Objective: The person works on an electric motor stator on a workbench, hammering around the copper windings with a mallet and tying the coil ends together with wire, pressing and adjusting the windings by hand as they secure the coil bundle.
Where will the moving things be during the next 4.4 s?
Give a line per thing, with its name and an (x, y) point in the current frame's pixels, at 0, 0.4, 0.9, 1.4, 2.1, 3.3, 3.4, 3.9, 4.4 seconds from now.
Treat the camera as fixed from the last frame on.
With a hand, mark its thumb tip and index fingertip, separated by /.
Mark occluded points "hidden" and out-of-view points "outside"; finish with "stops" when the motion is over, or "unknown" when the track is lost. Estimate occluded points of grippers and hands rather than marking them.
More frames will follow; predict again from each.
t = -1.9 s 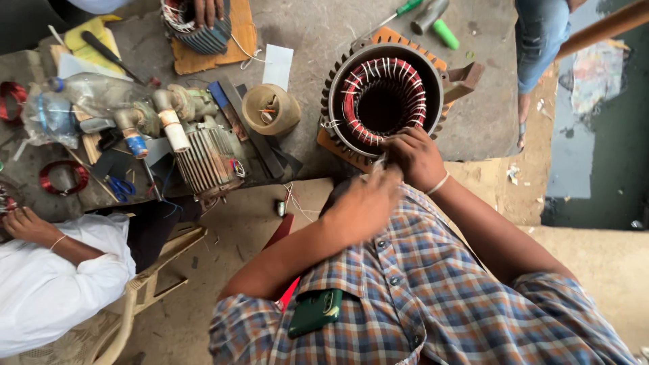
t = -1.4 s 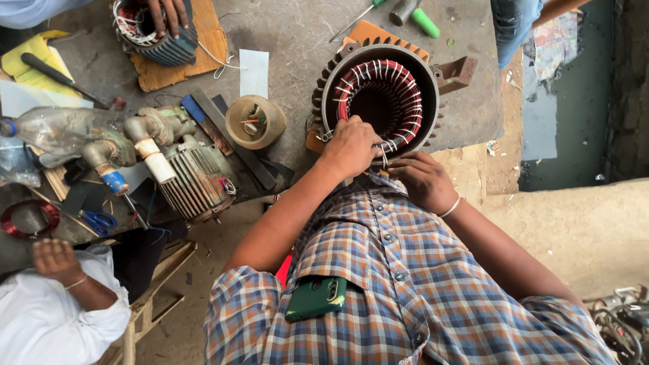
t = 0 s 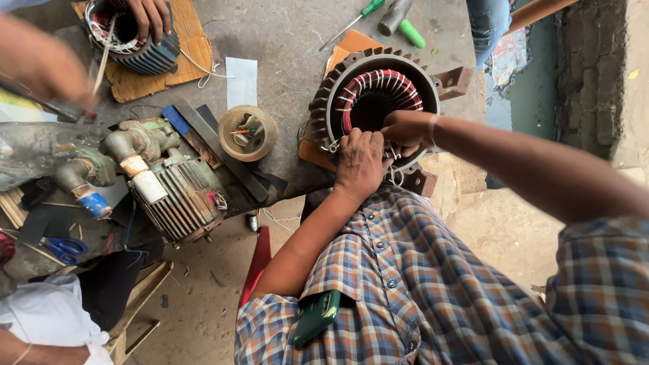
mallet with green handle: (402, 22) (402, 22) (402, 22) (407, 25) (424, 182) (429, 132) (454, 113) (496, 70) (393, 120)
white tying cord: (393, 172) (403, 149) (374, 138) (373, 141) (395, 125) (391, 165) (393, 166) (405, 177) (412, 179)
left hand: (392, 161)/(379, 143) (402, 145)/(401, 138) (369, 142)/(358, 127) (354, 126)/(354, 128) (370, 107)/(371, 110) (389, 184)/(395, 182) (391, 185)/(397, 177) (399, 205)/(410, 181) (403, 210)/(418, 184)
right hand: (378, 138)/(386, 145) (417, 141)/(418, 135) (423, 44)/(430, 28) (406, 35)/(418, 12) (404, 192)/(397, 190) (439, 151)/(447, 140) (452, 141)/(457, 137) (445, 107)/(451, 99) (402, 141)/(422, 136)

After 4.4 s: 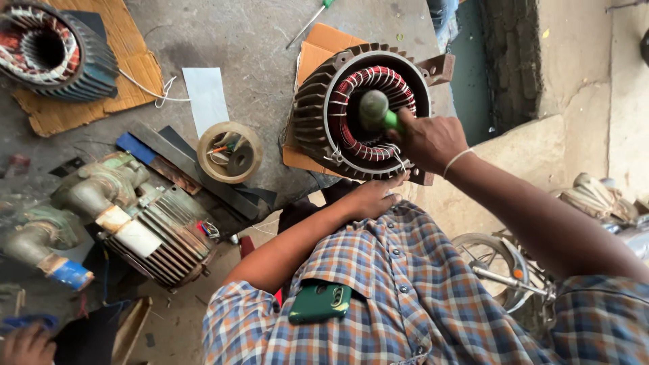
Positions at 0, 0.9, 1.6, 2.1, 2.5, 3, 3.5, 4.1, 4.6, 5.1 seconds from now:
mallet with green handle: (381, 114) (418, 127) (420, 96) (418, 69) stops
white tying cord: (402, 166) (398, 169) (387, 157) (381, 158) (388, 160) (382, 153) (386, 145) (379, 125) (416, 95) (395, 160)
left hand: (398, 198)/(407, 170) (398, 205)/(404, 176) (390, 186)/(390, 165) (391, 175)/(379, 160) (452, 216)/(442, 184) (363, 131)/(369, 129) (382, 130)/(379, 127) (378, 108)/(370, 102) (421, 133)/(444, 120) (374, 125)/(376, 123)
right hand: (391, 132)/(408, 124) (427, 163)/(439, 157) (413, 112)/(422, 86) (389, 124)/(383, 96) (377, 145)/(372, 139) (394, 157)/(393, 157) (394, 160)/(392, 157) (396, 169)/(389, 154) (389, 141)/(384, 132) (399, 156)/(397, 150)

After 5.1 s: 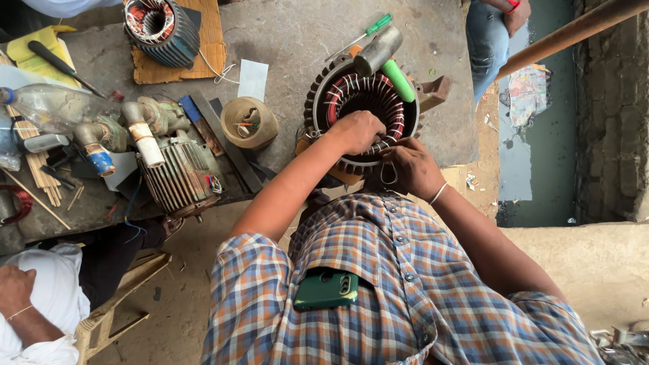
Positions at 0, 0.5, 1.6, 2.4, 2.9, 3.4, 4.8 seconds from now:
mallet with green handle: (386, 62) (386, 62) (387, 61) (418, 150) (411, 137) (422, 120) (369, 115)
white tying cord: (388, 172) (382, 151) hidden (383, 125) (378, 118) (401, 158) (426, 178)
left hand: (377, 137)/(381, 136) (375, 142)/(380, 128) (388, 135)/(386, 124) (359, 112)/(359, 115) (356, 107)/(356, 109) (410, 176)/(409, 183) (426, 205)/(427, 207)
right hand: (391, 168)/(387, 159) (394, 170)/(386, 158) (403, 111)/(408, 99) (415, 166)/(415, 147) (414, 150)/(417, 139) (435, 139)/(440, 134) (403, 138)/(386, 112)

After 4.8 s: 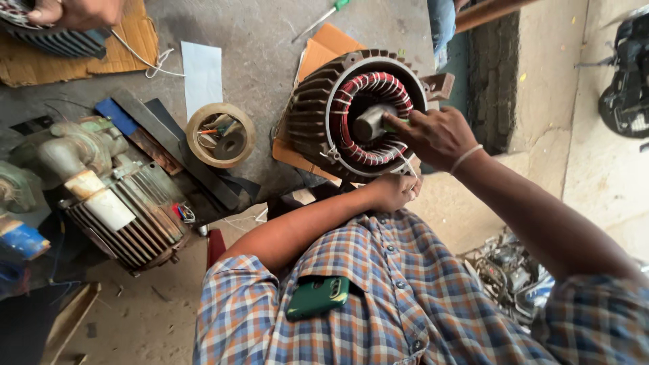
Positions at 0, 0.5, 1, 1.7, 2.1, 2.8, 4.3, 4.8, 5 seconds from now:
mallet with green handle: (379, 122) (414, 78) (381, 120) (419, 146) (399, 80) (369, 67) stops
white tying cord: (410, 166) (404, 164) (402, 169) (392, 159) (382, 152) (385, 150) (391, 141) (383, 135) (383, 132)
left hand: (413, 194)/(413, 194) (405, 198)/(408, 193) (403, 198)/(406, 190) (394, 184)/(395, 178) (391, 176)/(387, 167) (400, 170)/(384, 159) (369, 124)/(366, 122) (363, 106)/(376, 93) (373, 107)/(372, 94)
right hand: (403, 138)/(387, 112) (402, 120)/(406, 91) (392, 139)/(392, 114) (418, 156)/(425, 149) (397, 93)/(400, 61) (383, 131)/(371, 133) (388, 141)/(389, 141) (393, 154)/(389, 152) (397, 157)/(388, 149)

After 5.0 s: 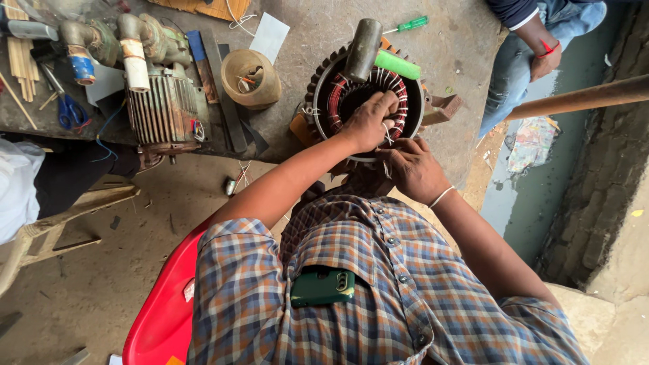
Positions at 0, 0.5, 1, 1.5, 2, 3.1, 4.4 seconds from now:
white tying cord: (387, 140) (384, 130) (370, 122) (420, 116) (383, 162) (395, 132) (408, 120)
left hand: (391, 119)/(394, 105) (391, 99)/(396, 102) (354, 92)/(376, 83) (411, 120)/(429, 103) (385, 132)/(387, 128) (398, 119)/(401, 107) (375, 123)/(369, 121)
right hand: (388, 166)/(379, 152) (391, 169)/(377, 151) (394, 162)/(385, 150) (405, 149)/(395, 141) (398, 157)/(393, 153) (393, 162)/(387, 154) (421, 96)/(427, 79)

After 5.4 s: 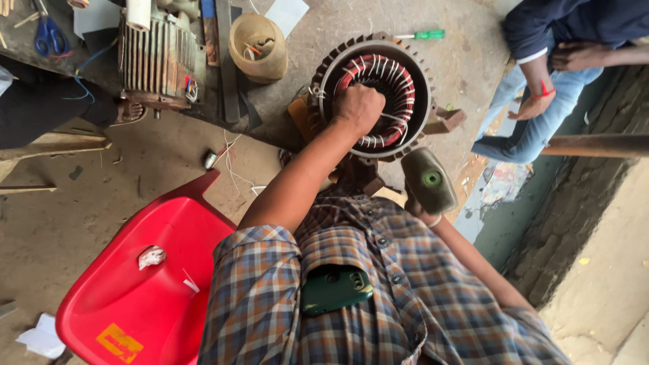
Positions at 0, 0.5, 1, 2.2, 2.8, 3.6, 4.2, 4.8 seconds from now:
mallet with green handle: (428, 182) (438, 169) (469, 128) (382, 113) (417, 88) (405, 109) (420, 128) (513, 123)
white tying cord: (396, 121) (398, 118) (411, 133) hidden (432, 174) (406, 146) (400, 140) (390, 145)
left hand: (369, 102)/(367, 106) (373, 99)/(372, 103) (408, 127)/(390, 134) (428, 216)/(439, 198) (424, 224)/(428, 208) (408, 192)/(408, 185) (396, 185)/(401, 156) (393, 190)/(399, 165)
right hand: (404, 172)/(401, 172) (422, 167)/(416, 151) (458, 149)/(455, 145) (399, 139)/(406, 110) (418, 130)/(425, 117) (406, 141)/(416, 114) (416, 150)/(420, 128) (490, 138)/(501, 128)

